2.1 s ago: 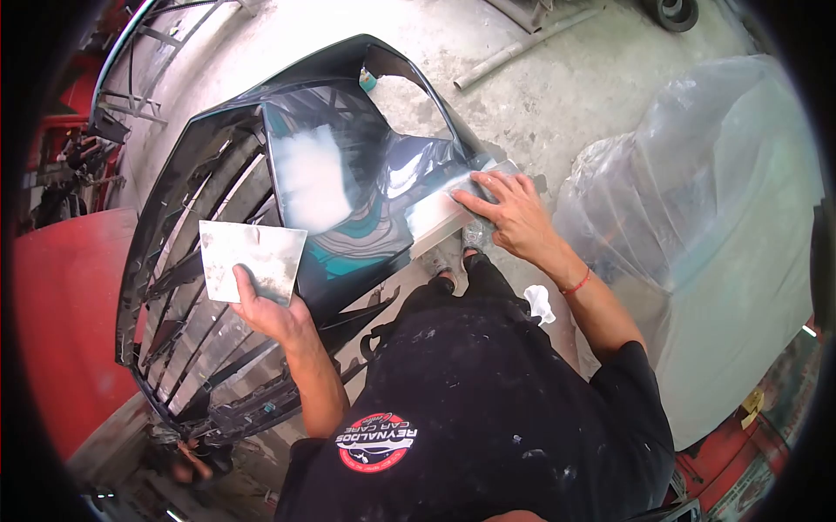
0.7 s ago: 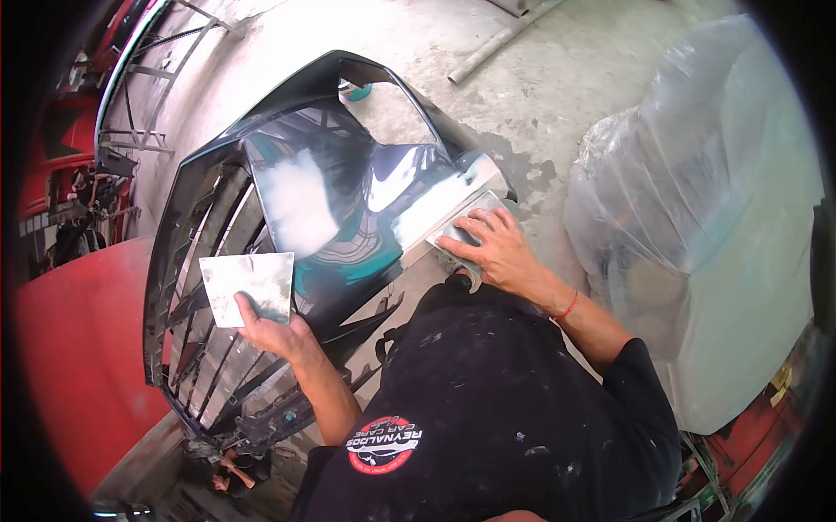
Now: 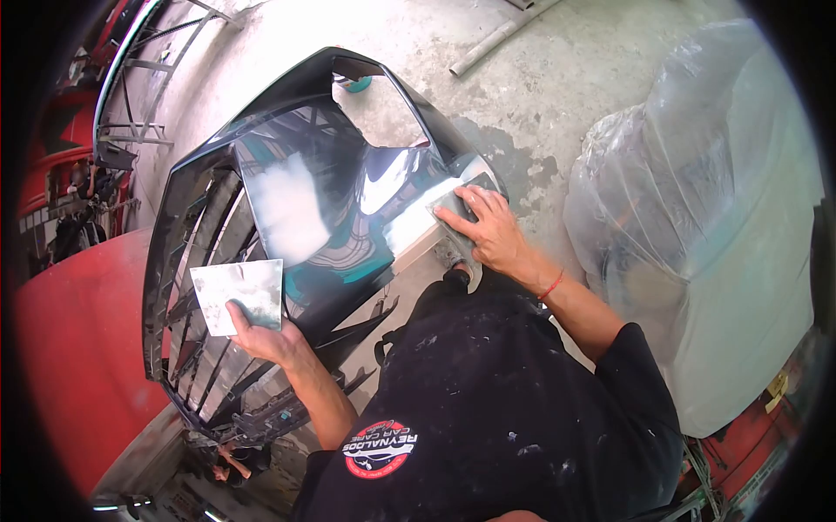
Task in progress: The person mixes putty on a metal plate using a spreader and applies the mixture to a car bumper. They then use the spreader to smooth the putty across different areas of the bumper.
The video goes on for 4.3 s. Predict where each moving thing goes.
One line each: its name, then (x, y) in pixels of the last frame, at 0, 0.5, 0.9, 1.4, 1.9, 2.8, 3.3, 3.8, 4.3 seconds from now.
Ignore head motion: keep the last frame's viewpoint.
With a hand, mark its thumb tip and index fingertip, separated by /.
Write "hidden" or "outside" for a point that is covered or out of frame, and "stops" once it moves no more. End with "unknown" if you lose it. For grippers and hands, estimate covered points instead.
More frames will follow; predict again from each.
large metal mixing plate: (239, 295) (240, 295) (238, 294) (238, 293) (238, 292) (415, 339) (473, 270) (470, 267) (478, 253)
small metal putty spreader: (465, 204) (474, 182) (464, 209) (515, 188) (485, 176) (507, 164) (501, 164) (516, 185) (497, 181)
left hand: (226, 306)/(220, 292) (226, 305)/(219, 293) (226, 304)/(220, 293) (226, 301)/(220, 289) (226, 299)/(219, 288) (400, 336)/(398, 306) (465, 264)/(440, 228) (464, 263)/(439, 228) (472, 250)/(455, 220)
right hand: (477, 235)/(439, 210) (495, 216)/(449, 193) (481, 240)/(438, 216) (523, 224)/(494, 189) (502, 207)/(466, 186) (531, 179)/(499, 149) (517, 190)/(490, 164) (528, 207)/(503, 185) (513, 203)/(486, 183)

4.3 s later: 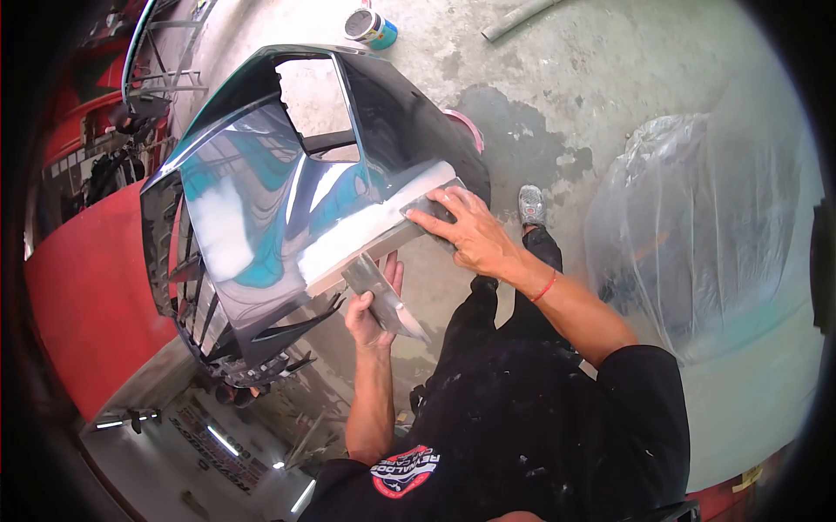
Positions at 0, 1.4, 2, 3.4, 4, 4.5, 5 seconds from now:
large metal mixing plate: (383, 298) (396, 289) (401, 287) hidden (429, 273) stops
small metal putty spreader: (436, 209) (448, 188) (473, 174) (486, 169) (470, 202) (460, 168) (475, 208)
left hand: (370, 297)/(372, 253) (383, 285)/(385, 242) (390, 285)/(390, 241) unknown
right hand: (457, 236)/(413, 215) (474, 216)/(431, 190) (496, 198)/(464, 164) (510, 184)/(482, 155) (486, 224)/(464, 191) (485, 186)/(455, 162) (504, 229)/(471, 197)

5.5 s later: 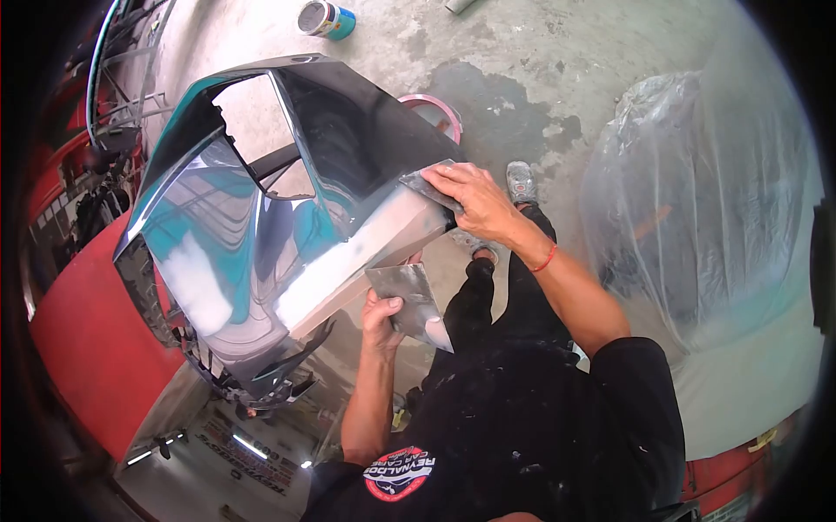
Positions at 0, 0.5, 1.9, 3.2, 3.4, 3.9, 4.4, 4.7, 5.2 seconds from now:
large metal mixing plate: (409, 304) (408, 303) (391, 330) (394, 327) (372, 331) (361, 348) (358, 344) (343, 354) (344, 361)
small metal putty spreader: (432, 184) (460, 220) (399, 243) (477, 311) (456, 328) (438, 245) (434, 238) (442, 252) (402, 261)
left hand: (398, 303)/(403, 254) (398, 302)/(406, 257) (378, 331)/(386, 273) (389, 330)/(385, 308) (371, 341)/(361, 319) (353, 350)/(346, 296) (346, 346)/(336, 288) (333, 353)/(329, 297) (337, 362)/(333, 310)
right hand: (465, 207)/(427, 173) (487, 233)/(452, 200) (430, 262)/(375, 252) (485, 345)/(448, 334) (474, 353)/(435, 345) (448, 271)/(416, 252) (441, 266)/(407, 247) (447, 281)/(413, 265) (400, 286)/(370, 277)

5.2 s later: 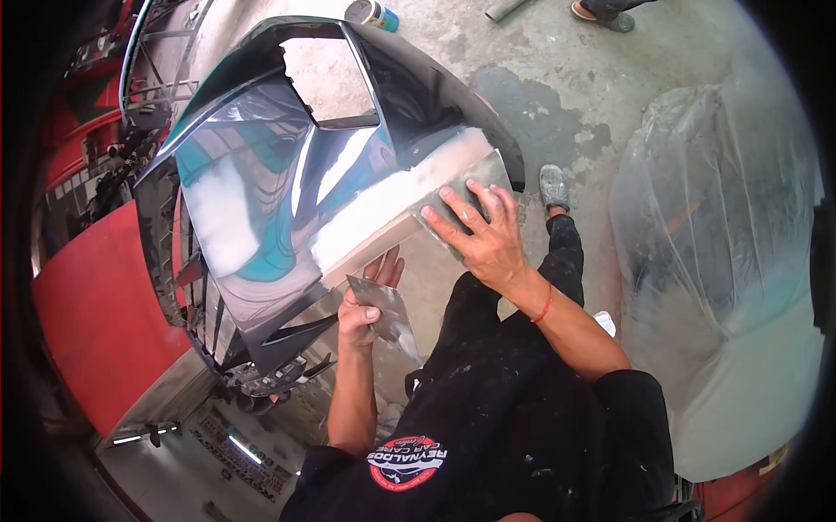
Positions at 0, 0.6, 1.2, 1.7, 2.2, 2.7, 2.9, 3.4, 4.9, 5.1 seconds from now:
large metal mixing plate: (384, 315) (384, 314) (381, 314) (402, 304) (402, 299) (402, 299) (380, 311) (375, 315) (387, 306) (387, 305)
small metal putty spreader: (464, 200) (455, 207) (444, 214) (485, 199) (480, 202) (502, 195) (486, 195) (427, 233) (516, 189) (490, 195)
left hand: (375, 314)/(379, 253) (374, 314)/(381, 254) (370, 315)/(380, 251) (393, 304)/(404, 240) (393, 297)/(404, 234) (393, 300)/(398, 234) (371, 312)/(368, 242) (366, 314)/(370, 251) (379, 306)/(384, 241) (380, 305)/(384, 241)
right hand: (457, 231)/(429, 211) (447, 239)/(418, 219) (439, 246)/(407, 227) (486, 227)/(457, 206) (480, 232)/(453, 211) (507, 217)/(505, 175) (491, 221)/(491, 176) (436, 262)/(433, 204) (521, 215)/(521, 176) (497, 223)/(498, 181)

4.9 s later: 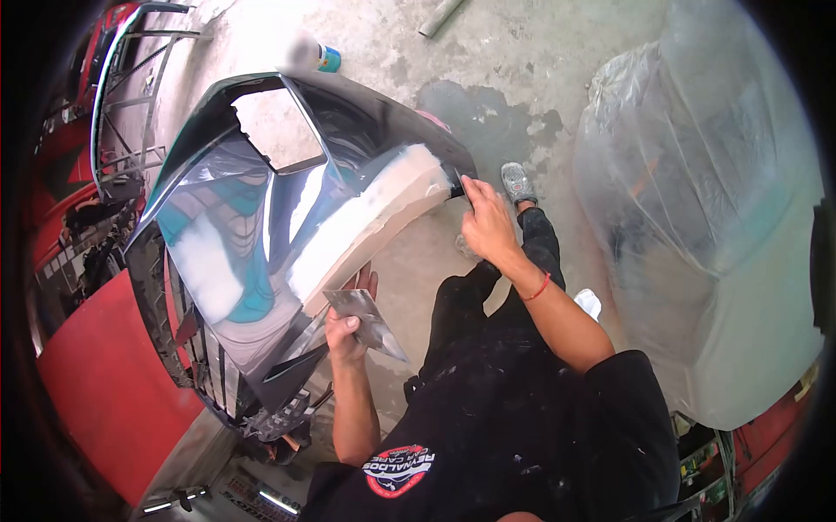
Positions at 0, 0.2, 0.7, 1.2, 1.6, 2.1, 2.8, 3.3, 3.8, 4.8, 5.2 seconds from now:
large metal mixing plate: (364, 321) (365, 321) (363, 318) (363, 319) (365, 318) (362, 318) (364, 316) (365, 318) (365, 318) (273, 324) (316, 345)
small metal putty spreader: (464, 191) (439, 201) (449, 199) (459, 184) (428, 193) (464, 185) (440, 186) (471, 171) (428, 189) (479, 205) (414, 227)
left hand: (357, 322)/(351, 264) (357, 321)/(352, 264) (355, 319)/(350, 263) (354, 320)/(351, 265) (355, 319)/(354, 267) (353, 321)/(351, 266) (355, 318)/(348, 264) (354, 320)/(351, 269) (354, 321)/(359, 280) (257, 336)/(253, 304) (300, 353)/(296, 322)
right hand: (473, 214)/(466, 177) (451, 226)/(443, 187) (456, 224)/(456, 182) (472, 209)/(463, 173) (440, 222)/(425, 180) (485, 219)/(456, 180) (464, 216)/(426, 185) (484, 192)/(470, 155) (441, 218)/(428, 176) (479, 233)/(477, 192) (415, 250)/(416, 208)

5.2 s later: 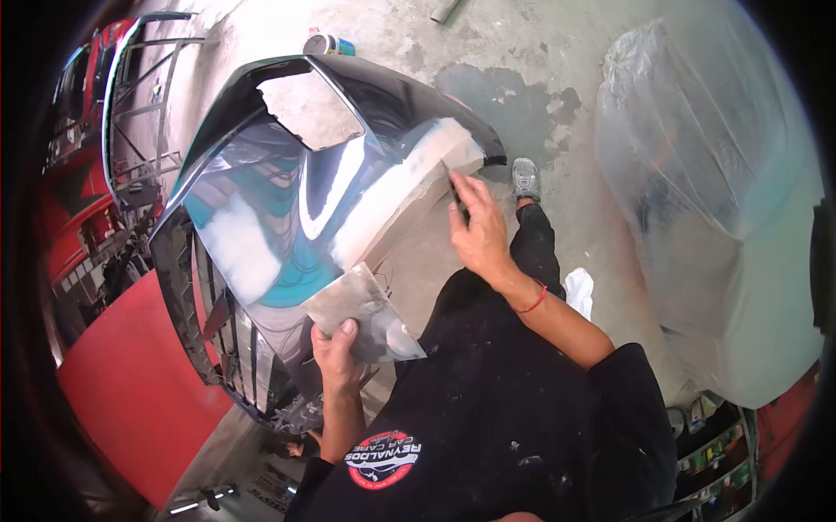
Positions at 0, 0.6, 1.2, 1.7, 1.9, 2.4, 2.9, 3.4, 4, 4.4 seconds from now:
large metal mixing plate: (362, 316) (321, 335) (288, 352) (219, 318) (220, 317) (220, 310) stops
small metal putty spreader: (456, 193) (433, 268) (416, 337) (420, 257) (439, 235) (430, 228) (393, 261) (435, 258) (437, 247) (395, 269)
left hand: (346, 325)/(340, 293) (314, 344)/(305, 313) (275, 361)/(259, 338) (211, 325)/(212, 309) (212, 324)/(212, 308) (212, 319)/(215, 304) stops
right hand: (458, 216)/(457, 174) (451, 292)/(428, 254) (435, 365)/(390, 352) (422, 279)/(396, 269) (441, 254)/(418, 239) (428, 249)/(406, 237) (408, 282)/(394, 243) (437, 284)/(413, 263) (443, 270)/(439, 234) (400, 290)/(394, 248)

